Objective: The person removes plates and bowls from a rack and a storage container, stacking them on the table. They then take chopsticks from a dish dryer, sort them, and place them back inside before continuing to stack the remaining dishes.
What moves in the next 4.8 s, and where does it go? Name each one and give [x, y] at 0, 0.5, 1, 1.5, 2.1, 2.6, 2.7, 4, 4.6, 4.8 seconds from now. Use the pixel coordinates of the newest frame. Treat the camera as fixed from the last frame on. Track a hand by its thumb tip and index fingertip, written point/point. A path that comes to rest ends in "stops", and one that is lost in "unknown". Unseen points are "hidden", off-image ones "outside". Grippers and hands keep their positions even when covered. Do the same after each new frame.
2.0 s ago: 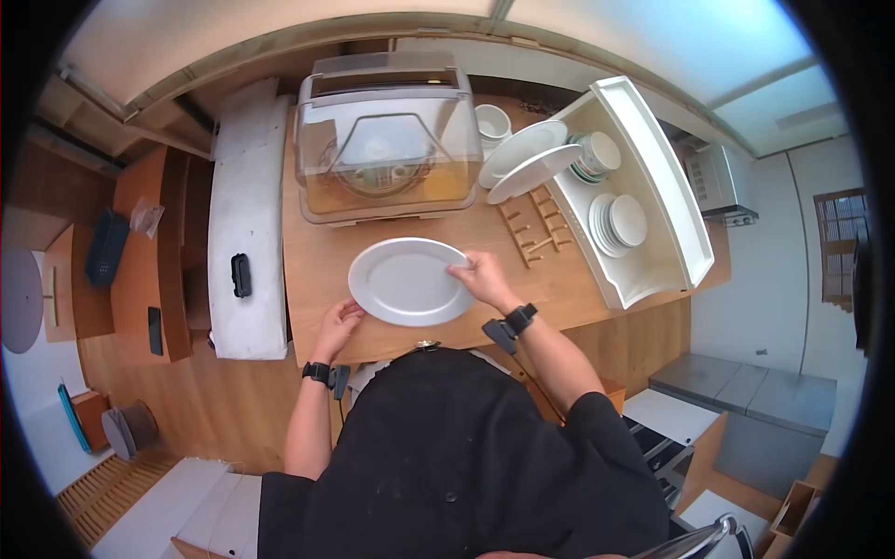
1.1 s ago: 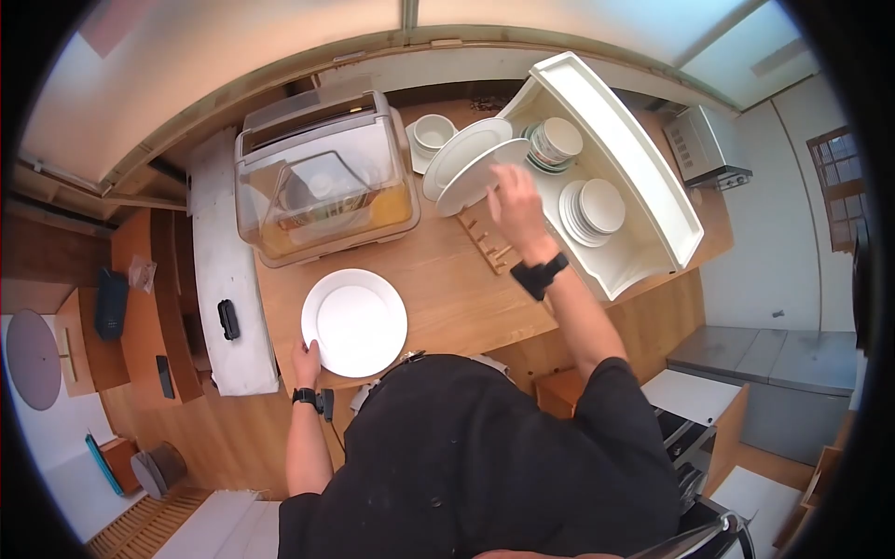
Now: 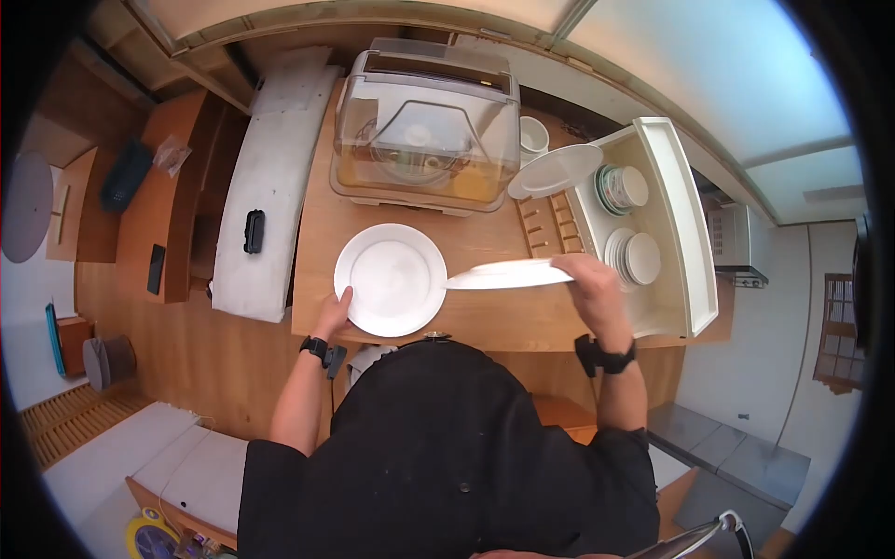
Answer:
large plain white plate: [510, 274] [389, 278] stops
white rimmed plate: [555, 170] [555, 170] [555, 170] [555, 170] [549, 180] [539, 258] [473, 274] [387, 278] stops
left hand: [348, 287]/[355, 297] [332, 274]/[341, 279] [346, 285]/[339, 280] [344, 289]/[339, 290] [350, 300]/[348, 299] [345, 280]/[339, 285] [343, 272]/[338, 280] [358, 284]/[337, 272] stops
right hand: [564, 273]/[559, 262] [423, 268]/[423, 263] [433, 275]/[441, 273] [547, 210]/[552, 210] [583, 167]/[581, 168] [596, 267]/[598, 263] [516, 268]/[532, 269] [447, 290]/[455, 286] stops

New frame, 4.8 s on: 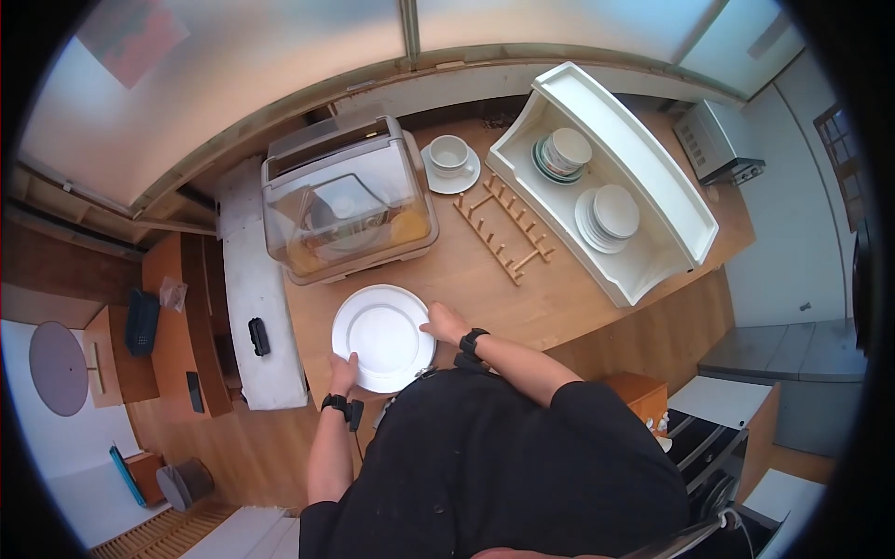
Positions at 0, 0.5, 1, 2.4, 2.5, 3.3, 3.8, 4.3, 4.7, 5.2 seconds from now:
large plain white plate: [380, 336] [380, 336] [380, 336] [380, 336] [380, 336] [380, 336] [387, 340] [393, 331] [518, 265] [503, 187]
white rimmed plate: [383, 337] [384, 335] [384, 332] [478, 184] [475, 188] [474, 171] stops
right hand: [422, 328]/[432, 317] [417, 332]/[430, 328] [411, 338]/[409, 327] [495, 156]/[488, 157] [491, 162]/[485, 163] [432, 310]/[437, 300] [425, 339]/[435, 327] [440, 322]/[438, 317] [574, 243]/[571, 235] [530, 164]/[515, 158]

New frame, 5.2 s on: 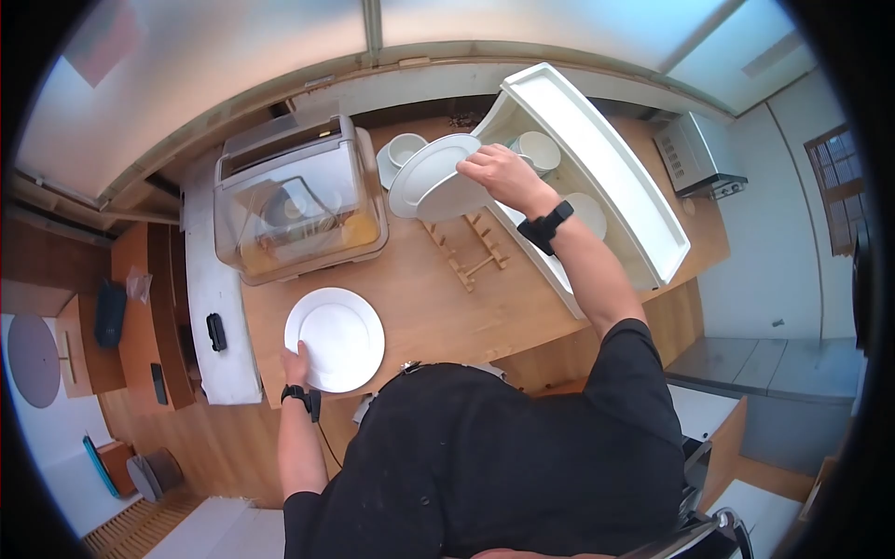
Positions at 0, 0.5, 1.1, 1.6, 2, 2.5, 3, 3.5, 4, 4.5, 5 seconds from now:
white rimmed plate: [334, 340] [334, 340] [334, 340] [334, 340] [334, 340] [338, 339] [385, 338] [459, 232] [455, 217] [461, 212] [463, 209]
large plain white plate: [456, 194] [440, 196] [428, 198] [438, 201] [445, 192] stops
left hand: [301, 342]/[291, 344] [305, 342]/[293, 341] [307, 346]/[293, 343] [305, 348]/[292, 345] [301, 349]/[295, 347] [301, 350]/[297, 348] [305, 349]/[308, 356] [316, 355]/[306, 355] [335, 371]/[315, 364] stops
right hand: [483, 173]/[467, 166] [464, 174]/[450, 169] [450, 177]/[438, 172] [453, 174]/[445, 172] [456, 192]/[448, 182] [366, 335]/[367, 329] [420, 333]/[421, 329] [501, 225]/[500, 224] [481, 198]/[479, 198] [493, 187]/[493, 178] [547, 158]/[541, 175]

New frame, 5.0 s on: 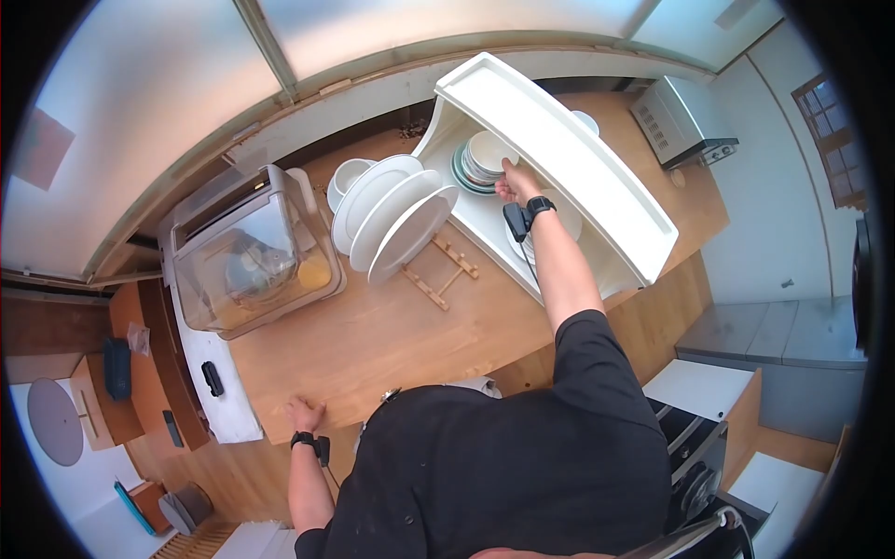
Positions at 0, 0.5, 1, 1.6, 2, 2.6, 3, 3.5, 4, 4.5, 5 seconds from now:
small white bowl: [492, 151] [504, 172] [383, 363] [317, 377] stops
small bluish-white bowl: hidden [482, 159] [482, 159] [482, 159] [482, 159] [487, 156] [507, 231] [320, 382] [311, 382] stops
left hand: [323, 406]/[301, 400] [324, 406]/[297, 397] [306, 383]/[311, 393] [307, 392]/[311, 386] [307, 387]/[310, 383] [309, 388]/[309, 386] [306, 386]/[312, 384] [288, 384]/[313, 383] [303, 390]/[317, 385] [301, 384]/[313, 381] [300, 384]/[308, 384]
right hand: [503, 159]/[499, 178] [513, 194]/[508, 206] [400, 364]/[406, 376] [322, 376]/[339, 387] [487, 227]/[480, 243] [497, 171]/[493, 181] [523, 249]/[525, 264] [339, 376]/[351, 381] [324, 377]/[342, 380] [502, 203]/[497, 219] [492, 170]/[495, 182]

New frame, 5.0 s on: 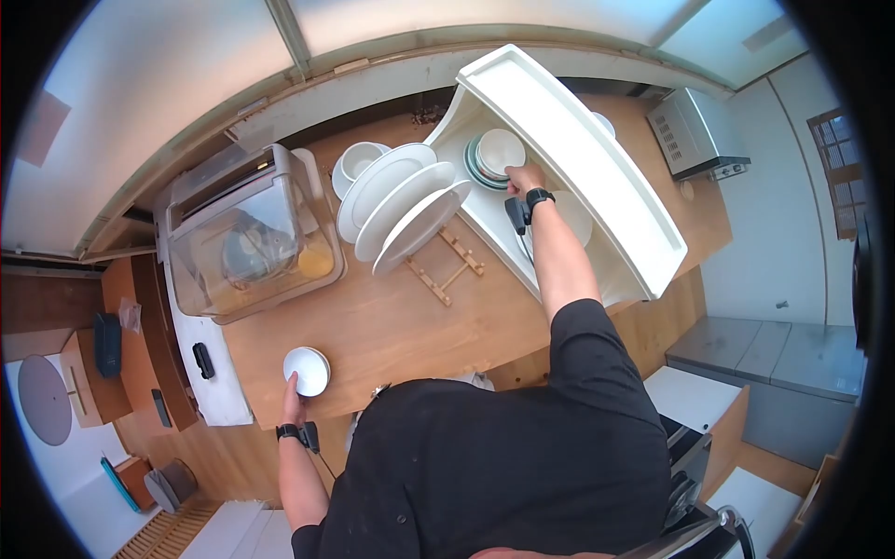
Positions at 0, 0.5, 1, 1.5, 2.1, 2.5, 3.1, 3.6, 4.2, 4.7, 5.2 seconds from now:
small white bowl: [501, 152] [521, 186] [336, 372] [307, 374] [305, 373] [305, 373] [305, 373] [305, 373] [305, 373] [305, 373] hidden
small shallow white bowl: hidden [498, 158] [498, 158] [498, 158] [498, 158] [499, 156] [499, 157] [499, 154] [515, 164] [338, 372] [310, 370]
white bowl: hidden hidden hidden hidden [494, 168] [497, 159] [495, 160] [497, 156] [508, 168] [332, 375] [309, 368]
right hand: [507, 166]/[509, 178] [536, 206]/[526, 209] [354, 373]/[355, 377] [320, 375]/[328, 382] [499, 225]/[495, 246] [504, 162]/[508, 181] [511, 175]/[511, 182] [517, 164]/[518, 169] [526, 181]/[526, 176] [352, 364]/[353, 356] [322, 364]/[324, 353]

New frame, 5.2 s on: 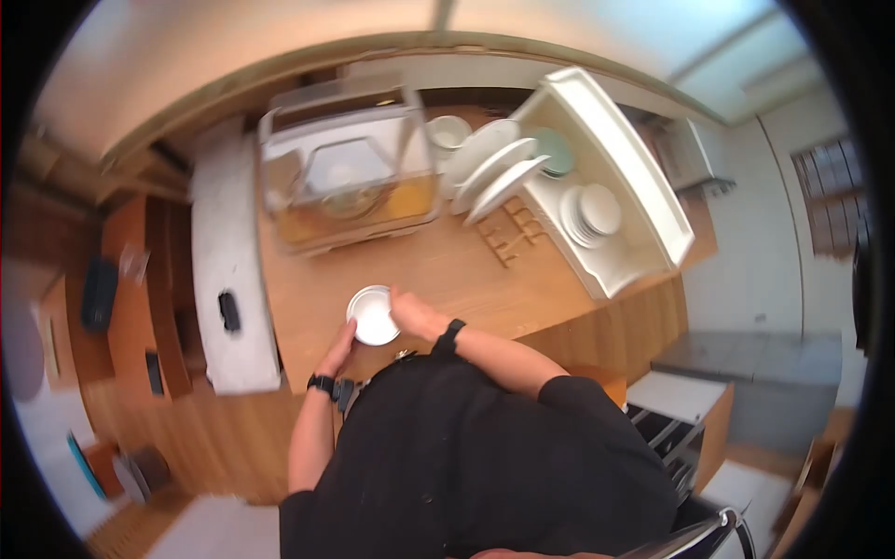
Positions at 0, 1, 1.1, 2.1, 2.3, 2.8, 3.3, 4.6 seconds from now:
small shallow white bowl: [375, 316] [363, 320] [363, 320] [367, 319] [367, 320] [369, 318] [372, 317] [358, 326]
white bowl: [375, 313] [366, 319] [366, 319] [370, 318] [370, 317] [371, 315] [372, 313] [436, 276]
teal bowl: [552, 152] [553, 150] [553, 150] [526, 288] [466, 301] [434, 296] stops
left hand: [351, 318]/[365, 313] [358, 321]/[356, 322] [363, 323]/[359, 324] [364, 324]/[364, 318] [363, 324]/[365, 317] [361, 327]/[365, 314] [362, 330]/[361, 304] [348, 338]/[350, 316]
right hand: [395, 306]/[397, 296] [556, 165]/[552, 171] [556, 167]/[552, 170] [551, 295]/[547, 300] [492, 304]/[488, 308] [453, 304]/[456, 313] [389, 300]/[399, 312] [461, 267]/[469, 273]

